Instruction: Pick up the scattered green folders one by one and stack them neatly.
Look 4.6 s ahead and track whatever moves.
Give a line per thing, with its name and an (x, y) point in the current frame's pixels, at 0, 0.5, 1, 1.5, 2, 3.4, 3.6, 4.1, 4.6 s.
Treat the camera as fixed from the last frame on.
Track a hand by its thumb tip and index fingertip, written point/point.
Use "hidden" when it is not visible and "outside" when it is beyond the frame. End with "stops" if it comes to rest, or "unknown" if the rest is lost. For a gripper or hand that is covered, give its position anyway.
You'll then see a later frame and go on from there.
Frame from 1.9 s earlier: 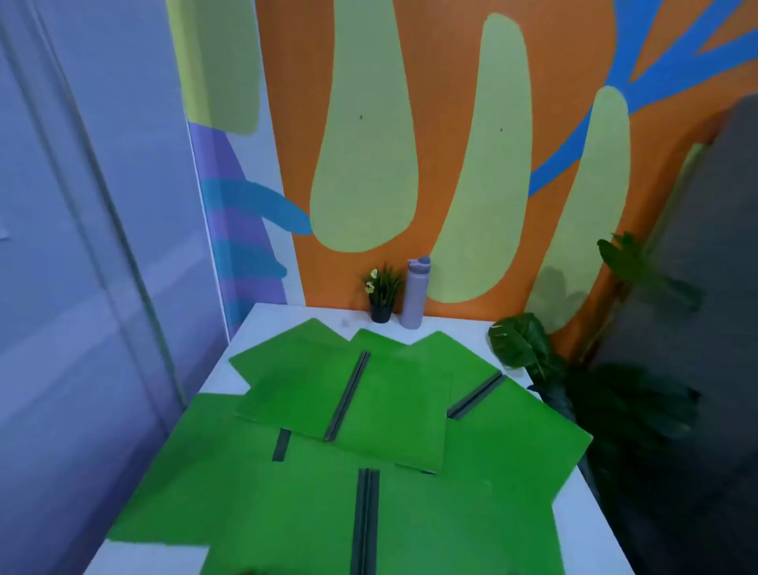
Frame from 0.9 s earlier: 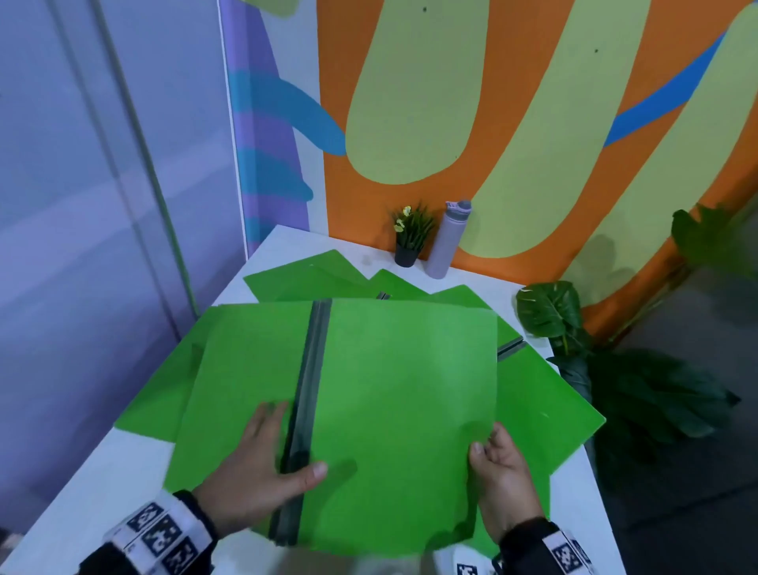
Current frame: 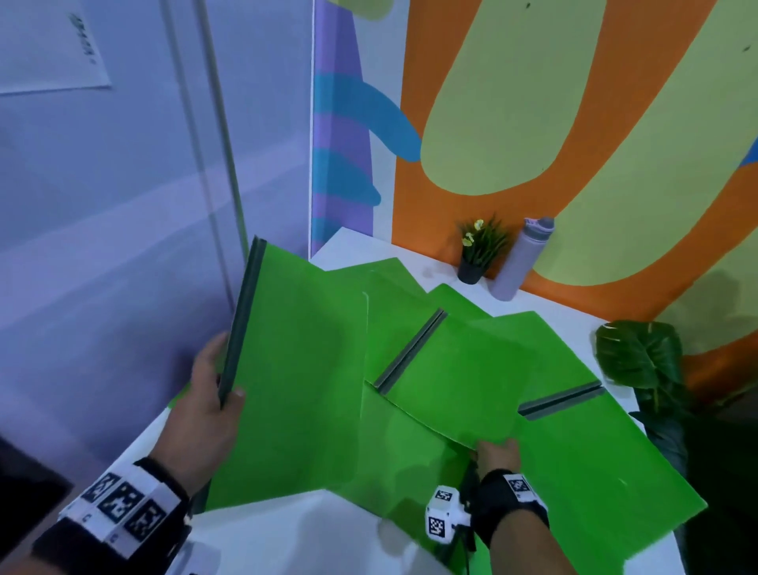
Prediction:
green folder with grey spine: (293, 377) (321, 343) hidden hidden hidden hidden hidden hidden hidden
green folder with grey spine: (420, 356) (484, 337) (402, 396) (476, 508) (442, 539) hidden hidden hidden hidden
green folder with grey spine: (210, 451) (210, 451) (210, 451) (301, 404) (271, 457) (379, 463) (355, 457) (350, 493) (352, 496)
green folder with grey spine: (426, 474) (426, 474) (426, 474) (426, 474) (426, 474) (426, 474) (501, 517) (511, 527) (523, 533)
left hand: (239, 389)/(231, 337) (332, 358)/(313, 338) (367, 412)/(348, 379) (335, 474)/(330, 429) (282, 501)/(277, 467) (328, 429)/(329, 420) (306, 437)/(305, 427) (292, 480)/(283, 468) (291, 454)/(286, 453)
right hand: (479, 457)/(503, 443) (560, 430)/(597, 384) (463, 507)/(488, 473) (543, 573)/(585, 537) outside/(549, 555) (463, 461)/(482, 433) (453, 517)/(476, 479) outside/(521, 572) (524, 560)/(533, 556)

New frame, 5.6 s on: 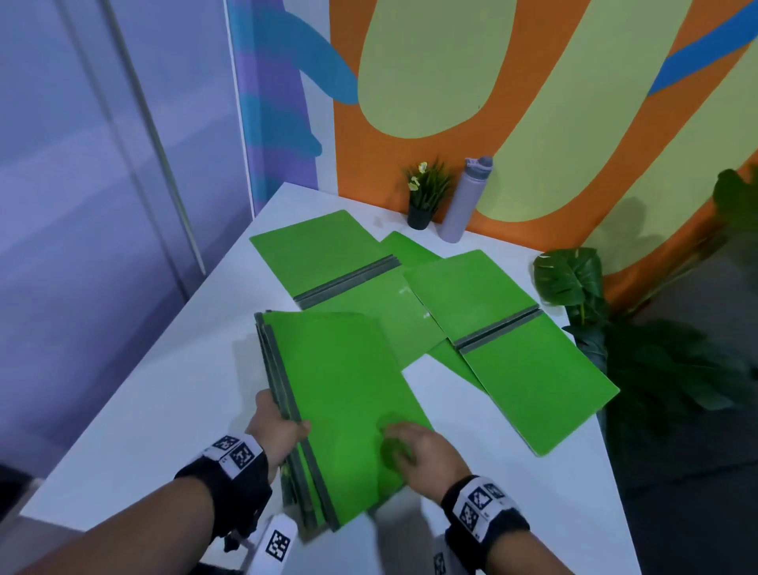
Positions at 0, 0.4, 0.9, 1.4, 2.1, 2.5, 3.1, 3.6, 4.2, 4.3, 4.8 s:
green folder with grey spine: (341, 405) (323, 348) (343, 343) (348, 407) (417, 467) (418, 469) (440, 438) hidden hidden hidden hidden
green folder with grey spine: (347, 281) (347, 281) (347, 281) (251, 354) (307, 394) (301, 401) (305, 297) (357, 433) (316, 413) (317, 413) (332, 444)
green folder with grey spine: (500, 333) (494, 326) (494, 340) (510, 416) (538, 419) (538, 419) (538, 419) (538, 419) (502, 419) (494, 417) (495, 420)
green folder with grey spine: (409, 249) (409, 249) (409, 249) (378, 315) (366, 327) stops
left hand: (312, 427)/(285, 398) (277, 381)/(260, 352) (283, 376)/(266, 347) (278, 415)/(269, 375) (301, 426)/(293, 412) (284, 440)/(276, 420) (209, 298)/(208, 299) (287, 420)/(280, 416) (249, 437)/(241, 407) (252, 439)/(244, 408) (268, 464)/(250, 437)
right hand: (400, 454)/(382, 432) (446, 381)/(445, 350) (419, 394)/(418, 365) (443, 483)/(433, 474) (475, 488)/(492, 476) (485, 480)/(501, 463) (504, 459)/(523, 442) (438, 438)/(440, 419) (433, 465)/(433, 447) (446, 475)/(446, 473) (509, 504)/(495, 434)

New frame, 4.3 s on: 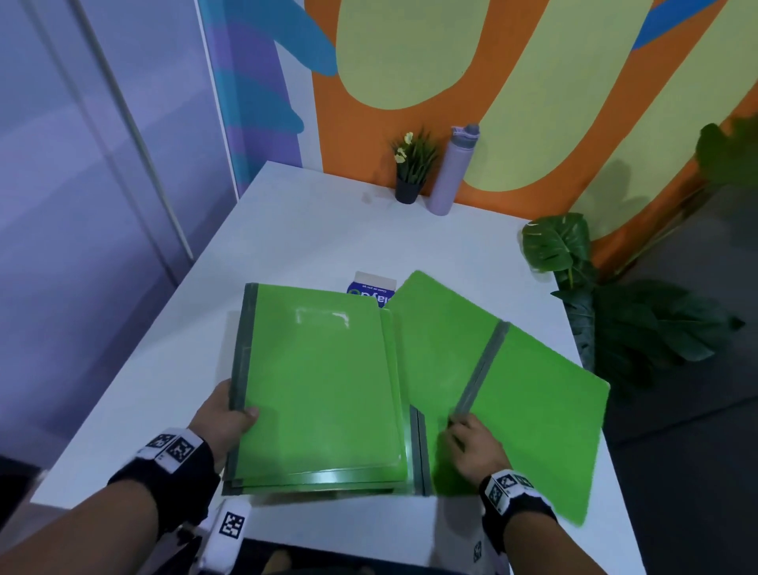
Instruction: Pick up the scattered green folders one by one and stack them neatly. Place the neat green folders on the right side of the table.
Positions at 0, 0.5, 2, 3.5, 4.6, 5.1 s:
green folder with grey spine: (315, 382) (331, 411) hidden hidden hidden hidden
green folder with grey spine: (486, 373) (487, 377) (315, 353) hidden hidden hidden
green folder with grey spine: (426, 456) (426, 456) (443, 424) (342, 371) (368, 349) (363, 344)
left hand: (254, 415)/(244, 387) (271, 438)/(252, 415) (267, 386)/(254, 376) (289, 357)/(274, 380) (303, 359)/(289, 299) (305, 344)/(300, 313)
right hand: (444, 437)/(444, 435) (505, 458)/(489, 395) (446, 469)/(461, 451) (389, 418)/(357, 388) (432, 370)/(451, 315) (417, 362)/(425, 324)

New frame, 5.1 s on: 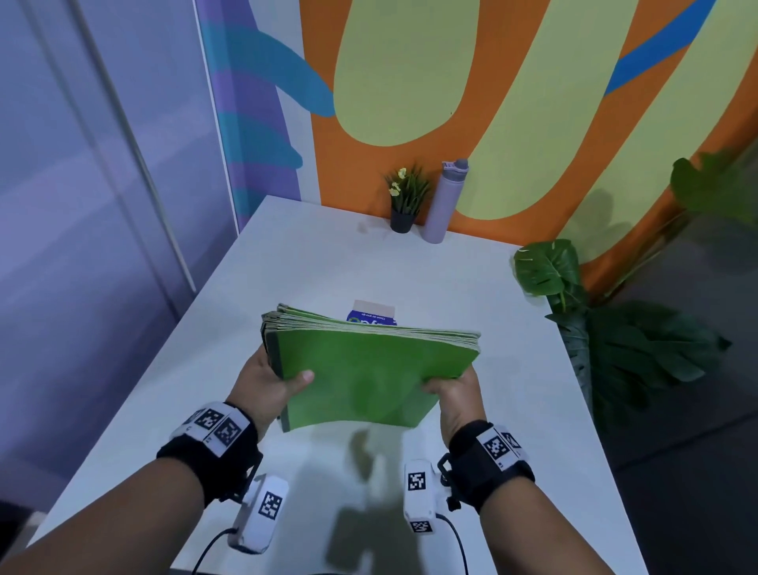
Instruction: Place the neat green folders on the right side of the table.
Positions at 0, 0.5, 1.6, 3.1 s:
green folder with grey spine: (367, 375) (365, 379) (360, 377) (445, 349)
left hand: (311, 375)/(306, 345) (319, 374)/(291, 319) (316, 359)/(296, 315) (299, 417)/(281, 394)
right hand: (420, 391)/(426, 353) (440, 378)/(459, 325) (446, 336)/(460, 310) (443, 399)/(444, 397)

